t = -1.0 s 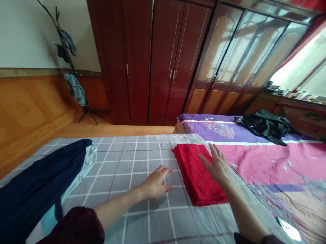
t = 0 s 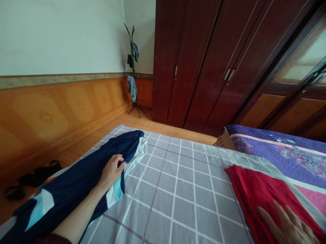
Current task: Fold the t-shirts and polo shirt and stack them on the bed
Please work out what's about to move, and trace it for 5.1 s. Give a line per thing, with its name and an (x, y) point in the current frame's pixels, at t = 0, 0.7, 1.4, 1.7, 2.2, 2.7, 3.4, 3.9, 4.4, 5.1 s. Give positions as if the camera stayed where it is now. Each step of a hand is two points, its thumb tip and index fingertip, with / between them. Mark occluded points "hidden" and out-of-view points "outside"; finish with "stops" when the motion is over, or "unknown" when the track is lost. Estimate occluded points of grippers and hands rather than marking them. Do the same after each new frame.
navy polo shirt with light blue and white stripes: (81, 180) (81, 176) (96, 175) (112, 172) (131, 180) (119, 194) (118, 200) (109, 178) (126, 150) (134, 158)
light grey t-shirt: (137, 155) (137, 155) (138, 154) (142, 156) (164, 190) (156, 188) (154, 184) (149, 183) (147, 183) (143, 184)
left hand: (125, 162)/(123, 161) (101, 152)/(101, 154) (129, 165)/(129, 167) (144, 167)/(144, 171) (169, 172)/(170, 163) (133, 160)/(136, 155) (129, 153)/(123, 141) (108, 127)/(108, 118) (133, 143)/(137, 132) (122, 166)/(125, 146)
right hand: (264, 222)/(258, 209) (160, 184)/(159, 172) (162, 183)/(160, 173) (165, 178)/(161, 172) (175, 172)/(174, 171) (175, 169)/(175, 164) (174, 172)/(173, 164) (175, 171)/(172, 165) (177, 172)/(173, 166) (178, 171)/(175, 172)

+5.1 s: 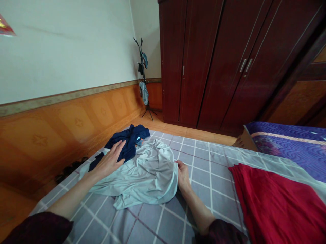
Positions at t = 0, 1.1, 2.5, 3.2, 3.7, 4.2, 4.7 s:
light grey t-shirt: (143, 175) (197, 197) (175, 175) (187, 174) (186, 175) (181, 177) (184, 176)
left hand: (123, 157)/(125, 141) (150, 198)/(153, 194) (155, 158)/(153, 156) (152, 167)/(155, 162) (159, 174)/(159, 167) (150, 157)/(148, 161) (153, 162)/(157, 166)
right hand: (172, 165)/(170, 166) (292, 162)/(290, 166) (185, 182)/(183, 151) (238, 143)/(241, 156) (228, 149)/(231, 159) (219, 148)/(221, 150) (148, 177)/(152, 182)

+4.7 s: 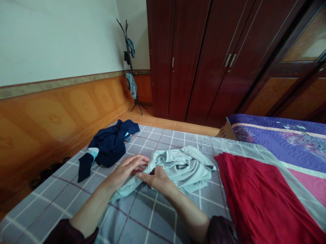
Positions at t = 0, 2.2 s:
light grey t-shirt: (176, 169) (174, 215)
left hand: (143, 159)/(148, 162) (153, 211)/(151, 215)
right hand: (138, 174)/(143, 178) outside

